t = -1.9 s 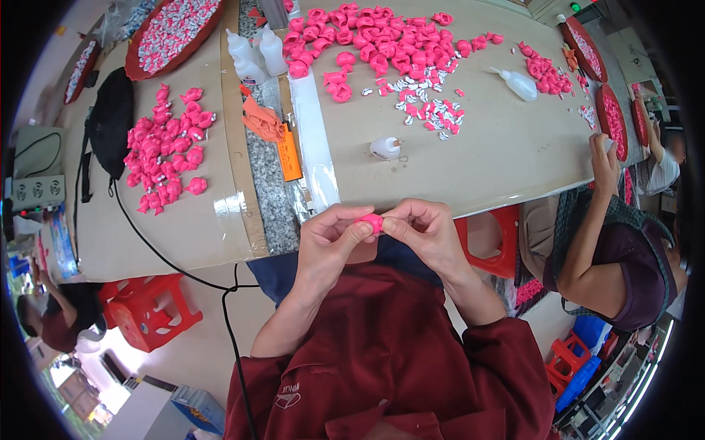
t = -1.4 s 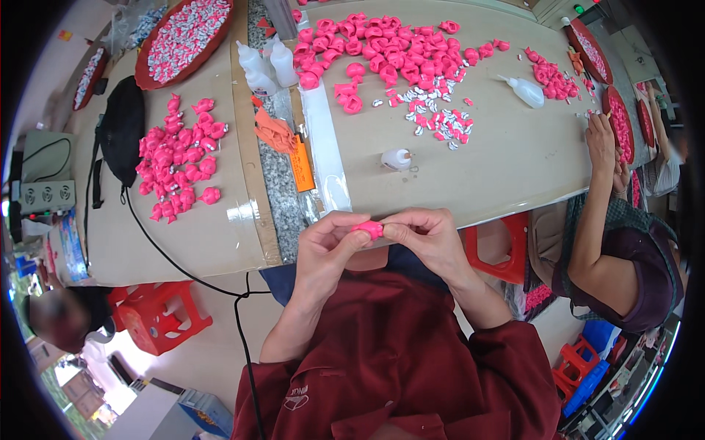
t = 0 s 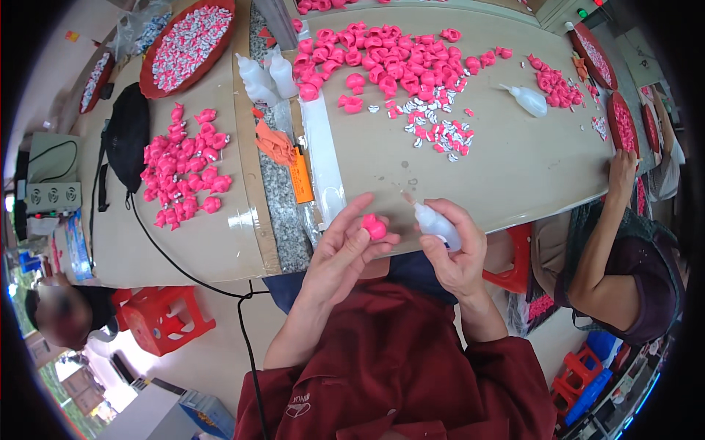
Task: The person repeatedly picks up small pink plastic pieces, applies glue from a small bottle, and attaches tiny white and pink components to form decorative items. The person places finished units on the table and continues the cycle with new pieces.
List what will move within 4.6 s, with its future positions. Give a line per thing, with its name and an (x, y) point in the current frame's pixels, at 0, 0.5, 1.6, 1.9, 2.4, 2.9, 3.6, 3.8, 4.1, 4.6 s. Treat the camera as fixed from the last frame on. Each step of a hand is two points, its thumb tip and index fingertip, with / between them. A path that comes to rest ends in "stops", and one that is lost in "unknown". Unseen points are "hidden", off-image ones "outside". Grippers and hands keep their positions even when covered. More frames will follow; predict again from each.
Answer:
small glue bottle with nozzle: (437, 227) (399, 219) (439, 259) (435, 258) (440, 255) (405, 173) (378, 160) stops
pink plastic toy piece: (374, 228) (379, 244) (370, 228) (369, 229) (368, 229) (362, 230) (369, 236) (377, 227) (386, 235) (378, 231)
tiny white and pink component: hidden hidden hidden hidden hidden hidden hidden (425, 172) (408, 224) (406, 214)
left hand: (361, 229)/(372, 202) (382, 248)/(381, 216) (370, 241)/(367, 220) (370, 242)/(367, 221) (369, 241)/(366, 221) (364, 246)/(360, 223) (372, 248)/(369, 227) (378, 241)/(376, 220) (385, 245)/(386, 225) (375, 242)/(378, 221)
right hand: (422, 236)/(431, 201) (384, 223)/(399, 198) (421, 268)/(435, 238) (417, 266)/(433, 236) (422, 263)/(438, 234) (396, 188)/(402, 159) (441, 157)/(441, 148) (435, 178)/(436, 169) (416, 226)/(413, 219) (412, 223)/(409, 206)

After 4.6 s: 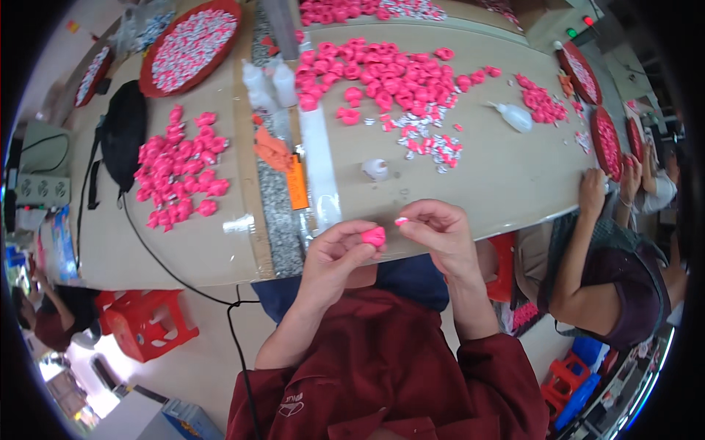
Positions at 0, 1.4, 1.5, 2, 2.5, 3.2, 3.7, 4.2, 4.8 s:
pink plastic toy piece: (373, 236) (387, 250) (389, 250) (383, 253) (377, 253) (373, 252) (371, 252) (371, 253) (357, 248)
tiny white and pink component: (401, 221) (398, 245) (398, 247) hidden hidden hidden hidden hidden (368, 245)
left hand: (370, 247)/(373, 227) (376, 253)/(384, 239) (381, 256)/(387, 239) (379, 258)/(382, 241) (375, 257)/(377, 238) (371, 257)/(374, 238) (368, 258)/(370, 239) (367, 258)/(369, 238) (350, 250)/(350, 233)
right hand: (406, 229)/(404, 213) (402, 252)/(397, 236) (405, 248)/(402, 237) (398, 253)/(398, 254) (392, 253)/(391, 252) (389, 252)/(388, 252) unknown

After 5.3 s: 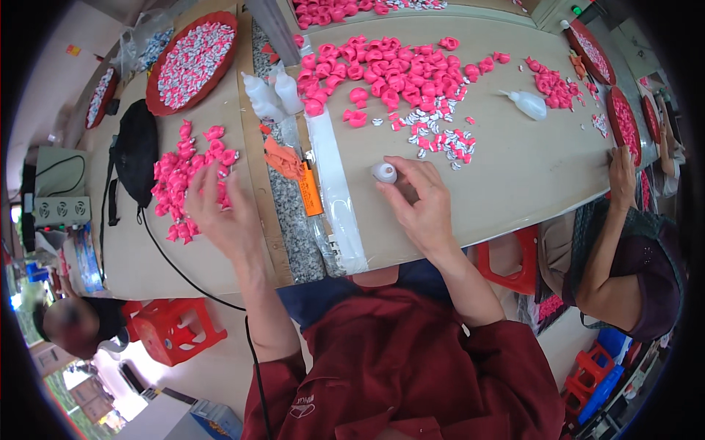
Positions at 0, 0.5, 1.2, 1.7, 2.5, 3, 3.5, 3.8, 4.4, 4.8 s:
small glue bottle with nozzle: (384, 173) (423, 186) (436, 256) (433, 255) (444, 244) (392, 183) stops
pink plastic toy piece: (355, 118) (360, 153) (372, 231) (372, 233) (366, 231) (362, 241) (372, 243) (377, 244) (397, 244) (396, 245)
tiny white and pink component: hidden hidden hidden hidden hidden hidden (420, 153) (422, 180) (410, 242) (403, 242)
left hand: (239, 174)/(223, 161) (364, 164)/(358, 145) (375, 246)/(370, 223) (376, 246)/(371, 224) (371, 245)/(364, 222) (364, 255)/(358, 232) (374, 256)/(370, 233) (376, 256)/(373, 234) (395, 257)/(395, 232) (394, 255)/(394, 232)
right hand: (384, 189)/(395, 162) (406, 190)/(420, 164) (421, 267)/(429, 234) (419, 264)/(428, 233) (431, 257)/(440, 223) (387, 197)/(388, 170) (429, 159)/(428, 149) (429, 191)/(432, 181) (420, 243)/(416, 234) (413, 248)/(406, 236)

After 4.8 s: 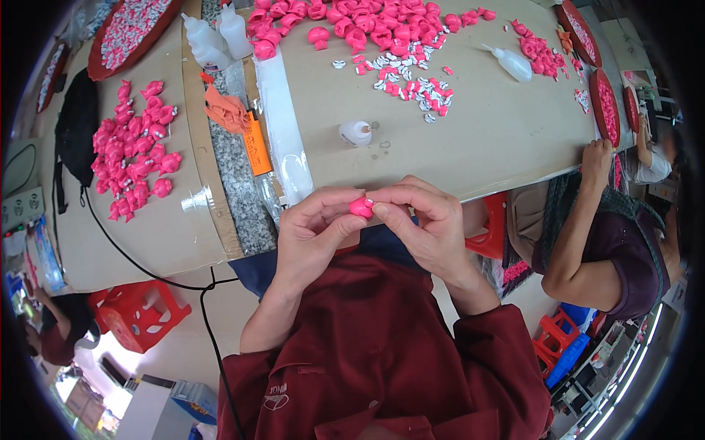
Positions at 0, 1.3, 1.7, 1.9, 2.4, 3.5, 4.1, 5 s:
small glue bottle with nozzle: (355, 133) (355, 133) (355, 133) (355, 133) (355, 133) (355, 133) (418, 146) (425, 235)
pink plastic toy piece: (361, 208) (361, 214) (358, 211) (358, 210) (356, 211) (208, 154) hidden hidden
pink plastic toy piece: (318, 36) (318, 36) (318, 36) (318, 36) (318, 36) (318, 36) (315, 37) (318, 214)
left hand: (359, 219)/(359, 192) (359, 222)/(364, 194) (357, 217)/(361, 192) (356, 217)/(360, 192) (354, 218)/(358, 192) (203, 164)/(201, 148) (314, 43)/(315, 24) (332, 235)/(318, 200)
right hand: (381, 211)/(374, 197) (382, 215)/(375, 213) (377, 211)/(373, 208) (377, 210)/(372, 207) (374, 212)/(372, 209) (376, 189)/(379, 173) (396, 152)/(410, 128) (397, 247)/(411, 210)

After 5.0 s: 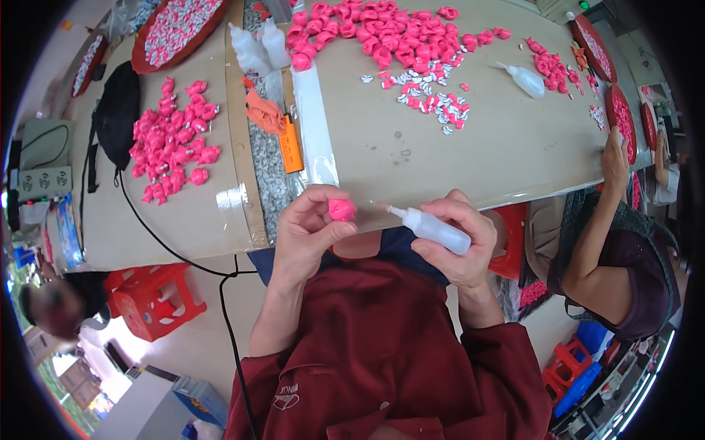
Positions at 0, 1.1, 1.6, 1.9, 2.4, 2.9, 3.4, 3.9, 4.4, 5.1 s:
small glue bottle with nozzle: (436, 230) (423, 242) (438, 227) (395, 149) (379, 140) stops
pink plastic toy piece: (342, 210) (349, 217) (345, 215) (349, 221) (365, 219) (370, 221) (376, 219) (378, 222) (385, 235) (381, 231)
tiny white and pink component: (447, 130) (447, 130) (447, 130) (447, 130) (445, 128) (421, 192) (388, 213) hidden hidden hidden
left hand: (353, 230)/(343, 197) (360, 233)/(354, 209) (358, 232)/(350, 208) (357, 238)/(352, 209) (366, 236)/(360, 208) (370, 237)/(366, 212) (375, 235)/(372, 206) (378, 235)/(379, 209) (378, 239)/(392, 219) (376, 237)/(387, 215)
right hand: (412, 244)/(426, 209) (402, 254)/(416, 219) (413, 239)/(427, 203) (387, 163)/(393, 134) (450, 139)/(455, 133) (426, 201)/(419, 182) (396, 220)/(394, 207) (392, 234)/(391, 218) (401, 234)/(400, 233) (396, 231)/(395, 229)

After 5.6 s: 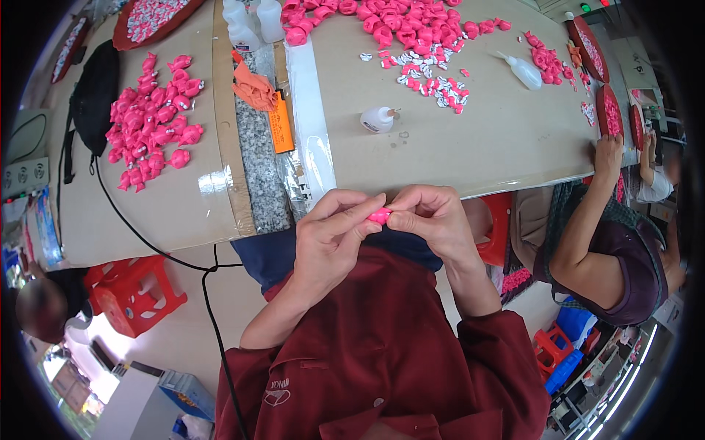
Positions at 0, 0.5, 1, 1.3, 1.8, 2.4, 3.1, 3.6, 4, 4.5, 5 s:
small glue bottle with nozzle: (378, 119) (378, 119) (378, 119) (378, 119) (389, 125) (402, 169) (437, 215) (438, 215) (440, 212) (398, 128) (395, 122)
pink plastic toy piece: (379, 217) (376, 216) (243, 131) hidden hidden hidden hidden hidden hidden hidden hidden
pink plastic toy piece: (296, 36) (296, 36) (296, 36) (296, 36) (308, 41) (377, 202) (357, 186) (353, 186) (351, 185) (349, 188) (362, 192)
left hand: (374, 222)/(386, 198) (370, 221)/(381, 197) (249, 143)/(242, 125) (195, 83)/(186, 68) (314, 51)/(303, 30) (383, 218)/(379, 189) (370, 206)/(360, 176) (367, 205)/(358, 176) (364, 202)/(354, 175) (358, 207)/(354, 180) (367, 210)/(361, 183)
right hand: (394, 215)/(392, 213) (389, 214)/(388, 212) (382, 176)/(389, 158) (371, 144)/(390, 112) (378, 138)/(394, 114) (386, 183)/(403, 148) (411, 225)/(431, 192) (411, 224)/(431, 192) (415, 220)/(435, 188) (392, 142)/(399, 115) (391, 141)/(405, 117)

